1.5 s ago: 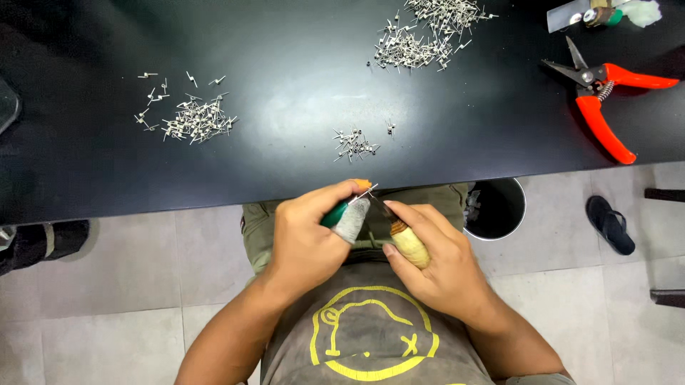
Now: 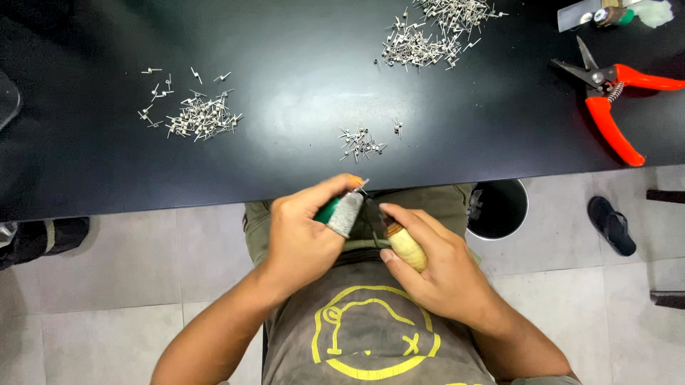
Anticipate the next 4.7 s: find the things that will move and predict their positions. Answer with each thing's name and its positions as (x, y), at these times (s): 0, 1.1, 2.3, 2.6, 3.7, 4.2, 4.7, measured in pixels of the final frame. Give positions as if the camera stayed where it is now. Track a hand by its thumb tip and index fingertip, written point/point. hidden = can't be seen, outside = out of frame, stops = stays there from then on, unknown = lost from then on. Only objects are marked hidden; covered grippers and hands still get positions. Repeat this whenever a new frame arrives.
green-handled holding tool: (329, 211) (350, 221) (338, 218) (332, 215) hidden (351, 232) (350, 255)
small metal pin piece: (362, 186) (375, 192) (376, 198) (372, 192) (368, 193) (364, 201) (363, 238)
left hand: (345, 208)/(362, 187) (368, 192)/(374, 197) (369, 213)/(380, 205) (366, 204)/(376, 203) (353, 213)/(364, 201) (357, 202)/(364, 203) (354, 218)/(359, 201)
right hand: (386, 253)/(383, 207) (397, 246)/(397, 206) (397, 249)/(393, 206) (398, 250)/(393, 205) (395, 251)/(390, 205) (395, 250)/(387, 210) (413, 235)/(397, 201)

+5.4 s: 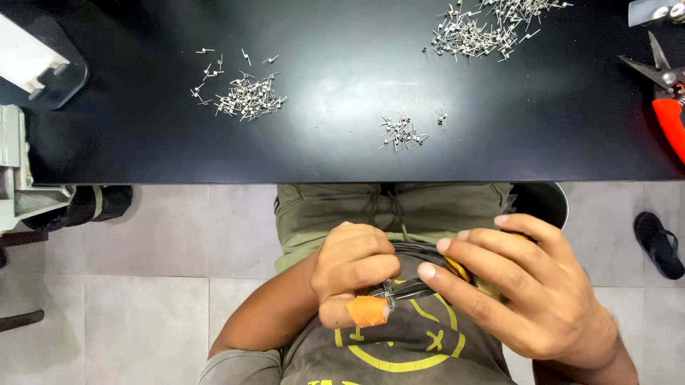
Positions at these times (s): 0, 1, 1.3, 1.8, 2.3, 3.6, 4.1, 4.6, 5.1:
pliers with yellow wrapped handle: (455, 276) (518, 228) (491, 117) (524, 106) (506, 205) (428, 234) (428, 233) (428, 234) (433, 231)
green-handled holding tool: (380, 291) (258, 168) (233, 142) (346, 191) hidden (365, 208) (365, 208) (365, 208) (366, 202)
small metal pin piece: hidden hidden hidden hidden (448, 214) (399, 186) stops
left hand: (383, 305)/(385, 279) (341, 247)/(321, 256) (254, 115)/(232, 101) (369, 185)/(378, 158) (414, 222)/(441, 212) (386, 205)/(396, 182) (386, 196)/(395, 184) (390, 198)/(401, 183) (390, 201)/(400, 180)
right hand: (463, 278)/(428, 270) (484, 216)/(490, 200) (474, 132)/(481, 112) (465, 106)/(489, 85) (451, 219)/(476, 194) (416, 243)/(417, 200) (414, 242)/(414, 200) (416, 240)/(419, 199) (419, 239)/(420, 195)

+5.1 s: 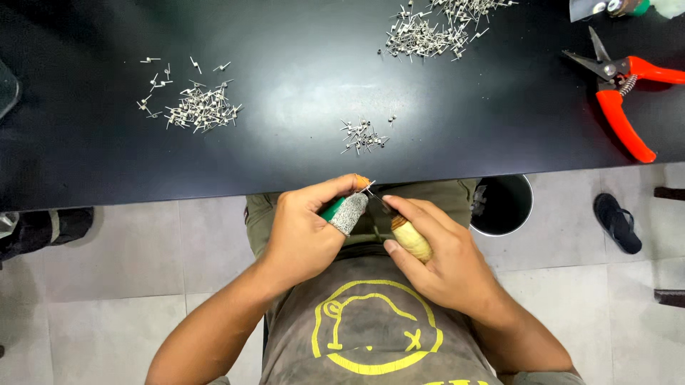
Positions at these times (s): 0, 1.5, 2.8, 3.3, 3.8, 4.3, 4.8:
pliers with yellow wrapped handle: (405, 231) (401, 233) (417, 282) (461, 182) (521, 95) stops
red-handled snips: (623, 87) (623, 87) (623, 87) (623, 87) (621, 82) (455, 226) (445, 229)
green-handled holding tool: (334, 209) (331, 223) (345, 305) (351, 280) (396, 230) (404, 221) (405, 222)
small metal pin piece: (368, 187) (354, 197) (359, 314) hidden hidden hidden hidden
left hand: (358, 206)/(366, 184) (351, 210)/(336, 182) (348, 322)/(348, 305) (349, 279)/(336, 283) (412, 200)/(417, 212) (410, 173)/(397, 182) (410, 180)/(400, 181)
right hand: (389, 242)/(387, 198) (390, 244)/(383, 203) (421, 282)/(393, 281) (462, 165)/(441, 149) (589, 101)/(624, 59) (433, 263)/(450, 189) (422, 255)/(436, 186)

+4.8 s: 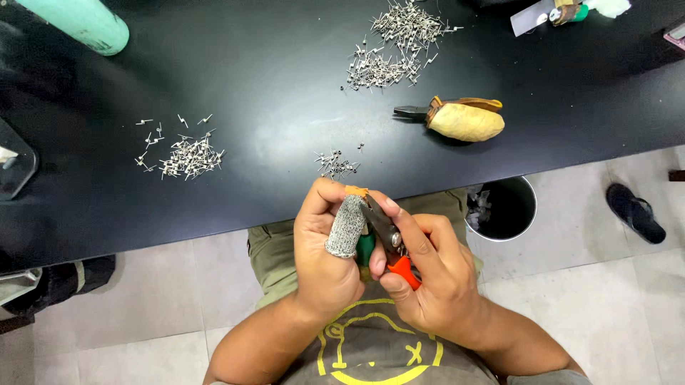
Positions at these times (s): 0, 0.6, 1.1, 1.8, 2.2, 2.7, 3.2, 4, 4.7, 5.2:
pliers with yellow wrapped handle: (454, 119) (454, 119) (454, 119) (427, 113) (358, 148) (416, 139) (411, 228) (395, 200) (382, 214) (377, 226)
red-handled snips: (398, 251) (401, 249) (541, 153) (549, 98) stops
green-handled holding tool: (365, 247) (366, 247) (292, 229) (209, 209) (232, 221) (319, 240) (340, 252) (310, 233) (277, 216) (283, 216)
left hand: (365, 208)/(358, 209) (367, 208)/(355, 210) (298, 190)/(287, 184) (230, 180)/(231, 180) (257, 202)/(254, 199) (346, 232)/(345, 219) (358, 253)/(368, 231) (344, 223)/(347, 207) (308, 204)/(308, 186) (313, 202)/(316, 183)
right hand: (389, 276)/(398, 208) (395, 275)/(399, 206) (529, 172)/(554, 117) (422, 126)/(421, 84) (370, 152)/(357, 141) (392, 161)/(411, 126) (380, 236)/(396, 214) (365, 207)/(387, 172) (383, 224)/(381, 205) (384, 227)/(391, 226)

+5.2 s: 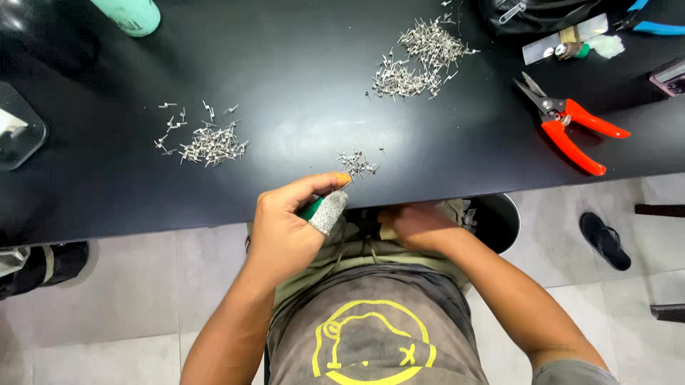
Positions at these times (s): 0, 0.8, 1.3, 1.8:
pliers with yellow wrapped handle: (386, 229) (443, 189) (407, 217) (398, 241)
green-handled holding tool: (311, 209) (350, 225) (324, 215) (331, 221)
small metal pin piece: hidden (389, 212) (360, 189) (363, 197)
left hand: (340, 198)/(347, 180) (375, 221)/(386, 206) (359, 206)/(364, 188) (360, 215)/(366, 195)
right hand: (389, 232)/(395, 231) (394, 206)/(413, 180) (387, 231)/(397, 173) (383, 252)/(381, 209)

